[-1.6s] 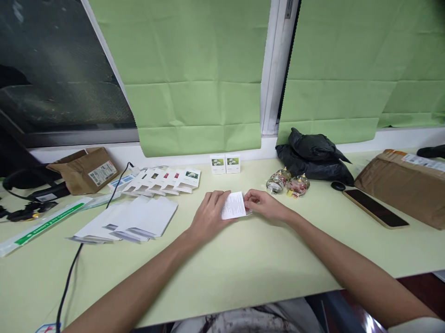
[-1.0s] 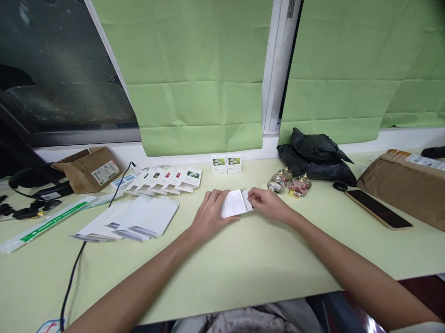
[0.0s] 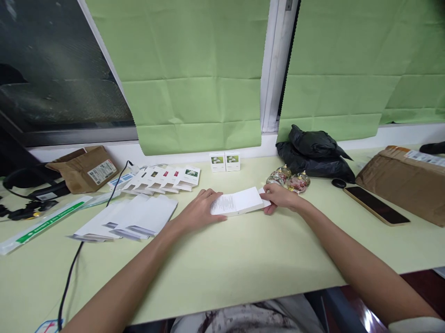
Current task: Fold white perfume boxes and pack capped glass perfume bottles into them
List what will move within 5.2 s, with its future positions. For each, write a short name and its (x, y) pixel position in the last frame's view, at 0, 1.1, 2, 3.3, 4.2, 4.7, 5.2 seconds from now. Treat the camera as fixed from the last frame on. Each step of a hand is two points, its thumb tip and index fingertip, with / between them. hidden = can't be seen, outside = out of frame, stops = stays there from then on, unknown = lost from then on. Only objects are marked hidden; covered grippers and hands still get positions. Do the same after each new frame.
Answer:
white perfume box with green flower picture: (222, 205) (217, 188) (220, 187) (194, 176) (182, 175) (179, 178) (179, 178)
left hand: (225, 217)/(225, 196) (227, 200)/(229, 183) (226, 197)/(227, 182) (198, 172)/(190, 171) (190, 188)/(192, 184) (210, 187)/(213, 182) (242, 213)/(239, 193)
right hand: (256, 197)/(262, 196) (242, 197)/(237, 196) (238, 202)/(240, 191) (246, 193)/(242, 189) (246, 195)/(241, 192) (256, 185)/(253, 186) (255, 191)/(253, 192)

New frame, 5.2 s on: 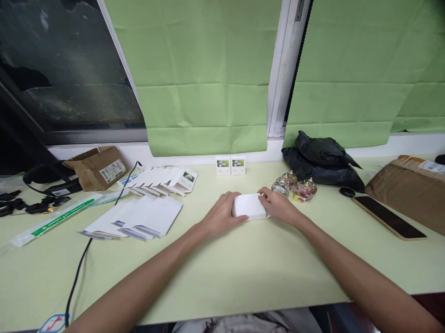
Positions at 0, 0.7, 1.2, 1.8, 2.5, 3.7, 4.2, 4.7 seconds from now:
plain white cardboard liner: (250, 206) (247, 229) (234, 208) (228, 204) (233, 209) (229, 209) (170, 216) (171, 217)
round glass perfume bottle: hidden (237, 209) (255, 199) stops
left hand: (246, 218)/(244, 198) (240, 240)/(245, 229) (223, 207)/(226, 198) (218, 193)/(229, 199) (229, 206)/(234, 227) (224, 208)/(223, 204) (165, 213)/(161, 206) (243, 217)/(244, 199)
right hand: (261, 196)/(258, 197) (242, 223)/(236, 202) (253, 208)/(251, 196) (247, 207)/(245, 196) (248, 203)/(248, 203) (247, 203)/(248, 188) (257, 193)/(255, 188) (266, 205)/(264, 204)

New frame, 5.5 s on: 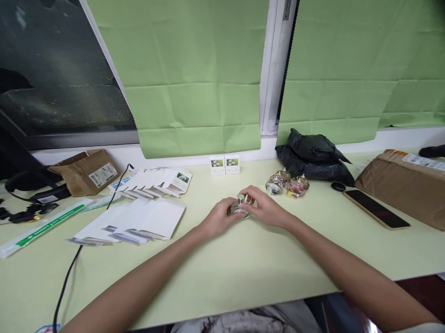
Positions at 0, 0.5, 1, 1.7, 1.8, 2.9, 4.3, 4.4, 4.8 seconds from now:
round glass perfume bottle: (240, 208) (238, 211) (236, 211) (229, 220) (230, 219) (228, 221) (232, 206) (236, 210) (241, 217)
small clear bottle cap: (243, 197) (252, 191) hidden hidden hidden hidden hidden hidden hidden
left hand: (246, 213)/(240, 210) (244, 213)/(235, 214) (241, 208)/(235, 213) (239, 213)/(236, 219) (240, 212)/(236, 218) (239, 213)/(230, 223) (241, 207)/(234, 210) (246, 212)/(237, 214) (252, 220)/(245, 219)
right hand: (242, 205)/(240, 200) (251, 195)/(251, 194) (251, 199)/(238, 188) (245, 207)/(237, 207) (244, 208)/(239, 208) (246, 211)/(244, 215) (251, 200)/(247, 195) (249, 202)/(245, 195) (250, 204)/(244, 204)

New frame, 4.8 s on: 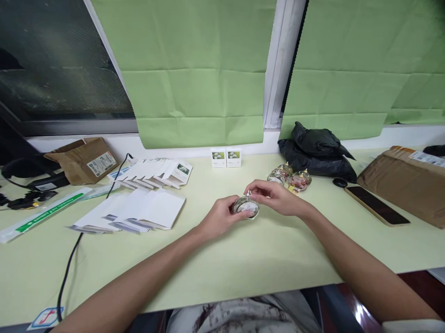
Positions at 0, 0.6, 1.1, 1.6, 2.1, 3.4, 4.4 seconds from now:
round glass perfume bottle: (246, 208) (249, 217) (253, 218) (267, 205) (291, 193) (293, 188) (294, 187)
left hand: (253, 213)/(245, 212) (258, 219)/(250, 219) (259, 220)/(249, 221) (253, 214)/(253, 207) (246, 207)/(247, 206) (242, 206)/(243, 207) (232, 195)/(233, 197)
right hand: (252, 197)/(246, 197) (254, 202)/(249, 203) (257, 204)/(254, 205) (271, 194)/(269, 195) (293, 185)/(293, 186) (299, 180)/(298, 181) (261, 203)/(258, 197)

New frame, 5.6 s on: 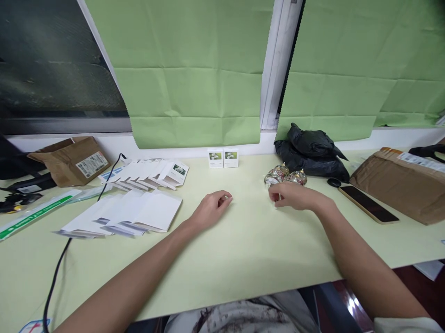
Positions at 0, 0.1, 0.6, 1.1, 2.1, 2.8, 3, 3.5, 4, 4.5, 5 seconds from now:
small clear bottle cap: (274, 201) (280, 198) (281, 195) (283, 192) (283, 192) (285, 193) stops
white perfume box with green flower picture: (216, 158) (216, 158) (216, 158) (216, 158) (216, 158) (215, 160) (215, 172) (225, 195) (230, 203) (229, 206) (225, 202)
left hand: (232, 198)/(232, 201) (232, 199)/(232, 201) (232, 199)/(233, 202) (233, 201)/(233, 204) (231, 198)/(232, 200) (215, 160)/(209, 161) (217, 174)/(210, 174) (219, 205)/(224, 191) (229, 211)/(231, 195) (237, 220)/(231, 196) (231, 213)/(227, 193)
right hand: (277, 203)/(277, 203) (285, 200)/(284, 200) (287, 193)/(282, 193) (291, 191)/(283, 192) (286, 191)/(285, 196) (272, 192)/(270, 195) (271, 189)/(267, 194) (251, 194)/(244, 191) (236, 199)/(234, 197) (237, 204)/(232, 197) (243, 204)/(235, 189)

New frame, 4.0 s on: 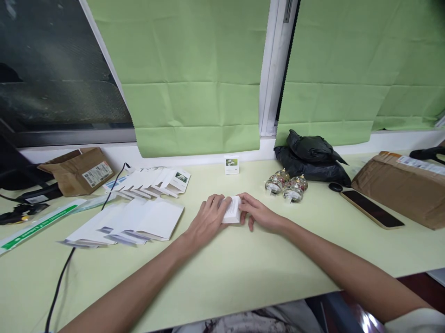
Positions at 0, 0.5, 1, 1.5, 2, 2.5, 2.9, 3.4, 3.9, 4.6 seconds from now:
white perfume box with green flower picture: (232, 210) (230, 213) (227, 209) (224, 208) (224, 208) (224, 208) (219, 208) (203, 194) (210, 192) (219, 195)
round glass perfume bottle: hidden hidden hidden hidden hidden (237, 208) (231, 207) (247, 201) stops
left hand: (231, 218)/(232, 201) (239, 227)/(233, 202) (233, 220)/(228, 200) (233, 220)/(227, 198) (233, 223)/(226, 197) (234, 225)/(228, 195) (227, 222)/(222, 198) (197, 183)/(205, 188) (206, 187)/(214, 186) (216, 195)/(228, 196)
right hand: (238, 205)/(236, 203) (239, 210)/(234, 203) (245, 210)/(237, 196) (239, 209)/(237, 209) (237, 212)/(234, 207) (234, 212)/(229, 211) (243, 207)/(242, 204) (252, 190)/(251, 189) (244, 202)/(242, 195) (235, 210)/(231, 203)

